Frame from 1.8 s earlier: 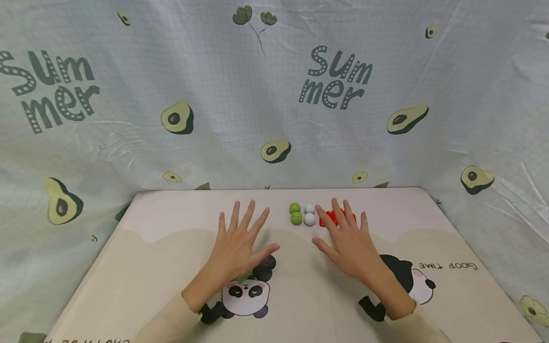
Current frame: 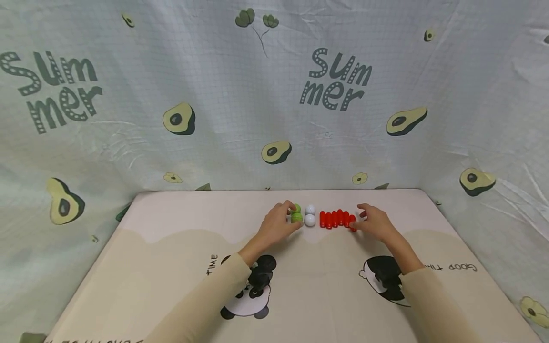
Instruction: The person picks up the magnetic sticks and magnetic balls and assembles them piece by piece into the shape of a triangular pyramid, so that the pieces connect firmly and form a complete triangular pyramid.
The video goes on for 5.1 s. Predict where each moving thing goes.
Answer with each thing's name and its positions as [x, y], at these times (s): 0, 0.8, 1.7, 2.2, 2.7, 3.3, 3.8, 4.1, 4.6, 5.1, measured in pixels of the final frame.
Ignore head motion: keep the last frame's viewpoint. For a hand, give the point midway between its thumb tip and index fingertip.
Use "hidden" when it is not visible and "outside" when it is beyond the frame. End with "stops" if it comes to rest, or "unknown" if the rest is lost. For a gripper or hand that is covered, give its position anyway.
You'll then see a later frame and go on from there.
green magnetic ball: [297, 218] [298, 218] [297, 218] [288, 222] [276, 234] [259, 247] [262, 250] [263, 252] [266, 253] [269, 254]
red magnetic stick: [353, 222] [353, 218] [358, 212] [348, 219] [323, 233] [301, 245] [296, 244] [293, 247] [292, 250] [291, 253]
left hand: [295, 217] [295, 217] [295, 218] [285, 222] [273, 233] [256, 246] [260, 247] [262, 249] [264, 251] [266, 252]
right hand: [351, 216] [349, 219] [357, 214] [344, 218] [321, 236] [300, 247] [293, 245] [290, 247] [288, 251] [287, 255]

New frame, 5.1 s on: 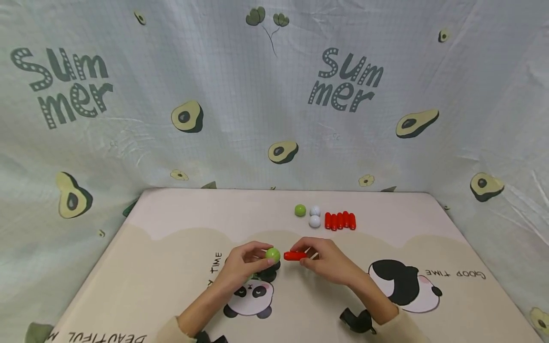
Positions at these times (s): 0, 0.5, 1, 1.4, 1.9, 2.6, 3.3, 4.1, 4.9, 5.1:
green magnetic ball: [273, 255] [274, 256] [274, 258] [274, 258] [272, 262] [270, 265] stops
red magnetic stick: [295, 255] [295, 258] [294, 260] [293, 261] [290, 264] [288, 266] stops
left hand: [270, 253] [271, 255] [271, 256] [271, 257] [270, 261] [269, 264] stops
right hand: [291, 257] [292, 258] [292, 261] [292, 262] [291, 263] [291, 264] [308, 232] [310, 222] stops

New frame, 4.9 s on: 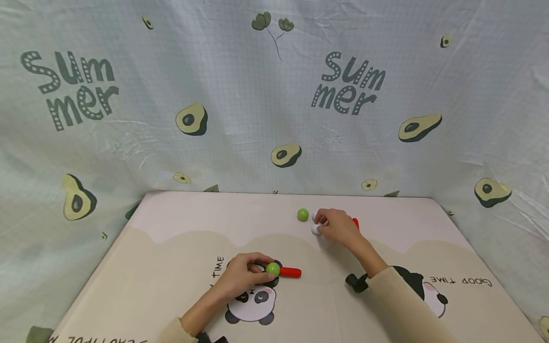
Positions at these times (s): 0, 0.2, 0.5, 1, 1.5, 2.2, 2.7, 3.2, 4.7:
white magnetic ball: [316, 229] [316, 229] [317, 231] [319, 231] [318, 249] [311, 266] [311, 266] [310, 267] [308, 273]
right hand: [314, 226] [313, 227] [313, 230] [314, 230] [313, 249] [306, 266] [306, 265] [305, 267] [304, 271]

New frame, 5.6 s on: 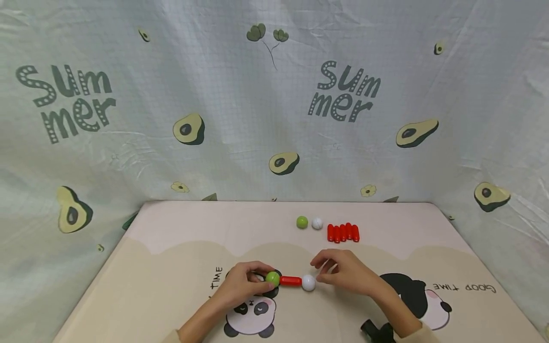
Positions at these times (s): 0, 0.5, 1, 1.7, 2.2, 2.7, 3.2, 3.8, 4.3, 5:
red magnetic stick: [355, 233] [355, 233] [355, 233] [355, 233] [355, 232] [356, 233] [358, 234] [357, 230] [337, 231] [313, 246]
right hand: [310, 273] [319, 262] [337, 231] [349, 222] [351, 230] [352, 231] [354, 230] [353, 226] [332, 228] [308, 240]

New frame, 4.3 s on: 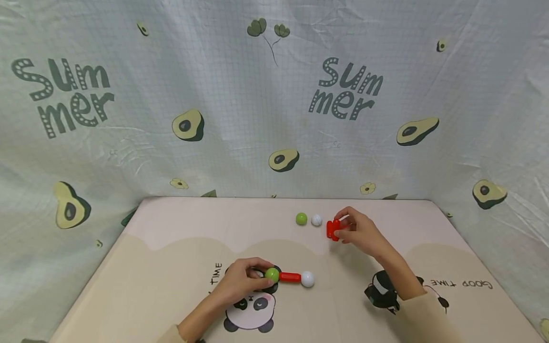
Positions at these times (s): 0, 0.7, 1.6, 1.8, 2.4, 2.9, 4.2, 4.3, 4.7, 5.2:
red magnetic stick: [336, 230] [313, 244] [300, 259] [300, 259] [298, 260] stops
right hand: [331, 226] [308, 238] [295, 253] [295, 254] [294, 259] [294, 260] [295, 260] [297, 259] [302, 249] [309, 233]

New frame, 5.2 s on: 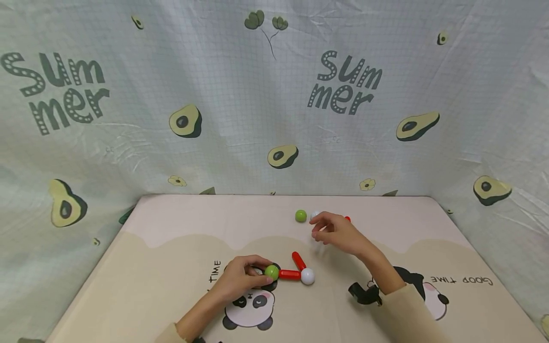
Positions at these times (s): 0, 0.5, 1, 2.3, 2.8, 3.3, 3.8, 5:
white magnetic ball: [315, 215] [315, 215] [315, 215] [310, 219] [311, 220] [310, 216] [296, 231] [287, 248]
right hand: [309, 230] [314, 212] [313, 209] [307, 217] [307, 218] [305, 216] [290, 232] [281, 247]

